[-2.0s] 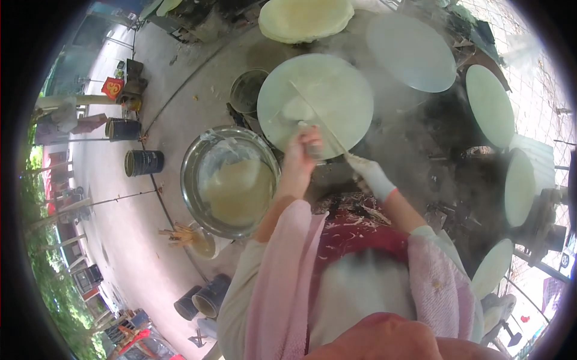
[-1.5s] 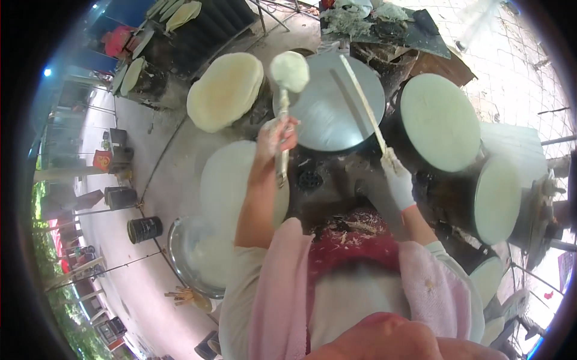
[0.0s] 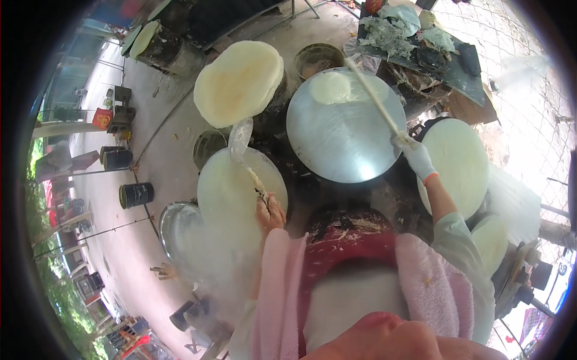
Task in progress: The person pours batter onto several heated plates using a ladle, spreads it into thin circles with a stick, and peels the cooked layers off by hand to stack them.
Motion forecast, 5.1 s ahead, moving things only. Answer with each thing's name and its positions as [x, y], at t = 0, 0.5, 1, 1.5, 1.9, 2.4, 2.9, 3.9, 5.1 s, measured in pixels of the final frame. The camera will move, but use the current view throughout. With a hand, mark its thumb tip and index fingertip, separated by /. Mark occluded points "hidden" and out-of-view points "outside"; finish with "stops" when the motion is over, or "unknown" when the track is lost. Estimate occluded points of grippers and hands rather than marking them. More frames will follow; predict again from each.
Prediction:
metal ladle: [250, 171] [263, 181] [271, 197] [281, 157] [314, 194] [257, 184] [267, 211] [284, 221] [298, 197]
long wooden spreading stick: [379, 103] [349, 119] [349, 130] [359, 101] [369, 159] [318, 148] [370, 150] [375, 86] [373, 148]
left hand: [273, 195]/[277, 197] [274, 205]/[280, 205] [285, 219]/[285, 223] [290, 179]/[284, 183] [318, 224]/[312, 225] [272, 218]/[274, 216] [285, 236]/[288, 235] [305, 246]/[307, 245] [314, 217]/[317, 219]
right hand: [397, 141]/[393, 138] [389, 139]/[384, 138] [397, 130]/[389, 127] [401, 121]/[393, 115] [412, 164]/[407, 161] [336, 187]/[338, 188] [382, 179]/[386, 182] [394, 103]/[397, 88] [405, 176]/[401, 168]

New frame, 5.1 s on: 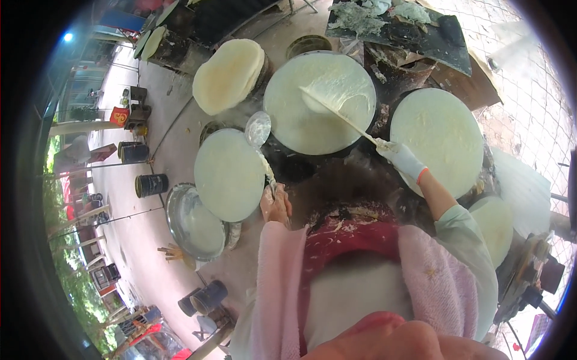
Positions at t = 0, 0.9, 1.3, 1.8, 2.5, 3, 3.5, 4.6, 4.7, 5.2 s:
metal ladle: [265, 164] [293, 146] [254, 128] [371, 164] [473, 220] [493, 246] [471, 307] [470, 282] [463, 284] [393, 309]
long wooden spreading stick: [347, 121] [341, 131] [323, 140] [461, 253] [527, 258] outside [411, 351] outside outside [445, 354]
thin round crepe with a brown spot: [492, 229] [492, 229] [492, 229] [492, 229] [488, 249] [468, 332] [433, 321] outside outside outside
left hand: [279, 182]/[284, 185] [302, 146]/[305, 151] [249, 144]/[250, 149] [345, 159]/[355, 174] [458, 218]/[461, 233] [483, 242]/[478, 254] [468, 304]/[461, 313] [463, 280]/[457, 288] [456, 282]/[451, 291] [378, 313]/[381, 317]
right hand: [381, 148]/[380, 141] [345, 177]/[350, 170] [336, 177]/[340, 172] [429, 276]/[442, 274] [493, 278]/[503, 280] [450, 359]/outside [410, 346]/[409, 346] outside outside outside

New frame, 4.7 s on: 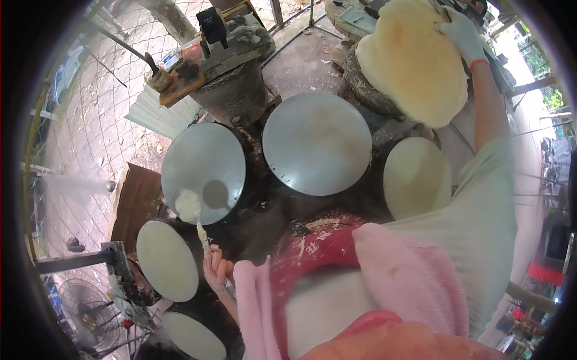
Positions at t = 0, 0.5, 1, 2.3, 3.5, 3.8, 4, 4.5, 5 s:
metal ladle: [203, 237] [256, 304] outside outside outside [219, 326] [187, 259] [205, 161] [147, 175]
long wooden spreading stick: [418, 36] [365, 74] [293, 186] outside [269, 318] [281, 218] [275, 181] [246, 160] [230, 170]
thin round crepe with a brown spot: [420, 61] [398, 73] stops
left hand: [204, 251]/[215, 247] [262, 320]/[269, 311] outside outside outside [228, 333]/[237, 329] [192, 267]/[205, 266] [210, 171]/[208, 172] [164, 193]/[165, 189]
right hand: [434, 30]/[436, 18] [392, 79]/[391, 77] [336, 198]/[329, 184] outside/[362, 359] [320, 312]/[308, 305] [326, 240]/[320, 226] [312, 214]/[310, 200] [265, 191]/[270, 181] [244, 193]/[246, 187]

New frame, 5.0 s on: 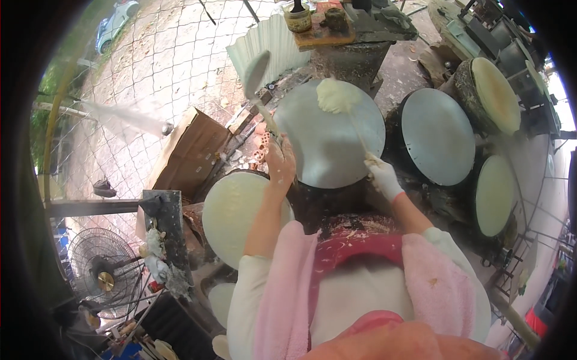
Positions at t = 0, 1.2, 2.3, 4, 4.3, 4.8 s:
metal ladle: [265, 113] [270, 200] [275, 207] [277, 233] [295, 237] [307, 231]
long wooden spreading stick: [360, 137] [331, 126] [332, 133] [360, 149] [362, 156] [361, 120]
left hand: [288, 140]/[286, 137] [294, 218]/[297, 219] [293, 220]/[294, 225] [299, 252]/[300, 251] [318, 255]/[318, 253] [329, 249]/[329, 248]
right hand: [373, 163]/[371, 158] [372, 137]/[366, 134] [373, 124]/[363, 123] [375, 172]/[376, 173] [386, 176]/[386, 175] [382, 135]/[385, 123]

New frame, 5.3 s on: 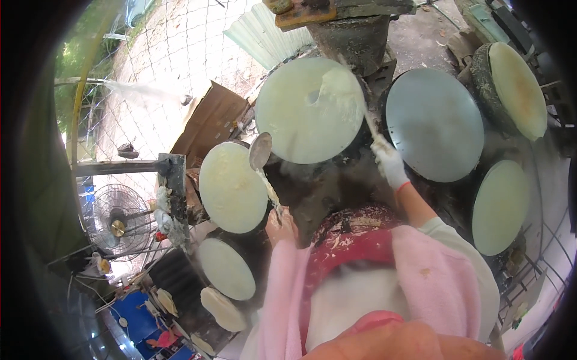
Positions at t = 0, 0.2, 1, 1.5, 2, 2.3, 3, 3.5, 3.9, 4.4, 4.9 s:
metal ladle: [270, 187] [271, 180] [297, 116] [282, 133] [384, 89] [452, 117] [395, 105] [360, 110] [352, 136] [355, 152] [359, 137]
long wooden spreading stick: [365, 110] [349, 117] [347, 156] [319, 146] [444, 137] [467, 145] [452, 125] [469, 133] [468, 119] [447, 116] [435, 136]
left hand: [287, 210]/[288, 209] [287, 203]/[290, 203] [302, 119]/[303, 124] [283, 129]/[287, 135] [380, 102]/[384, 114] [455, 123]/[452, 129] [386, 134]/[385, 136] [364, 146]/[365, 148] [362, 165]/[363, 170] [366, 179]/[367, 183] [366, 160]/[357, 164]
right hand: [371, 146]/[370, 140] [372, 151]/[369, 149] [354, 178]/[354, 171] [330, 168]/[330, 163] [435, 184]/[440, 175] [461, 182]/[466, 179] [453, 169]/[454, 163] [470, 163]/[469, 154] [477, 151]/[474, 144] [473, 144]/[468, 139] [470, 158]/[463, 151]

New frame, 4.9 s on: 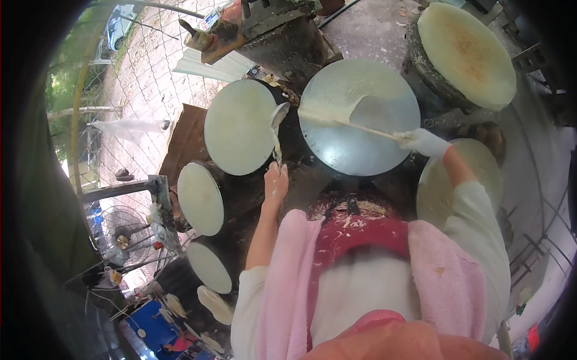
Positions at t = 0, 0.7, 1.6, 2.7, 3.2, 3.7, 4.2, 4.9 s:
metal ladle: [277, 146] [323, 178] [283, 178] [325, 169] [341, 145] [336, 138] [342, 124] [318, 142]
long wooden spreading stick: [361, 128] [391, 170] [370, 155] [408, 87] [383, 145] [404, 144] [369, 150] [342, 153]
left hand: [285, 165]/[280, 169] [308, 206]/[304, 204] [286, 208]/[287, 205] [325, 206]/[323, 202] [348, 160]/[349, 164] [345, 148]/[347, 152] [346, 136]/[346, 141] [325, 142]/[323, 145]
right hand: [404, 144]/[400, 137] [408, 198]/[406, 184] [374, 183]/[378, 184] [416, 103]/[426, 93] [398, 182]/[393, 179] [410, 172]/[407, 166] [372, 189]/[369, 184] [350, 190]/[347, 185]

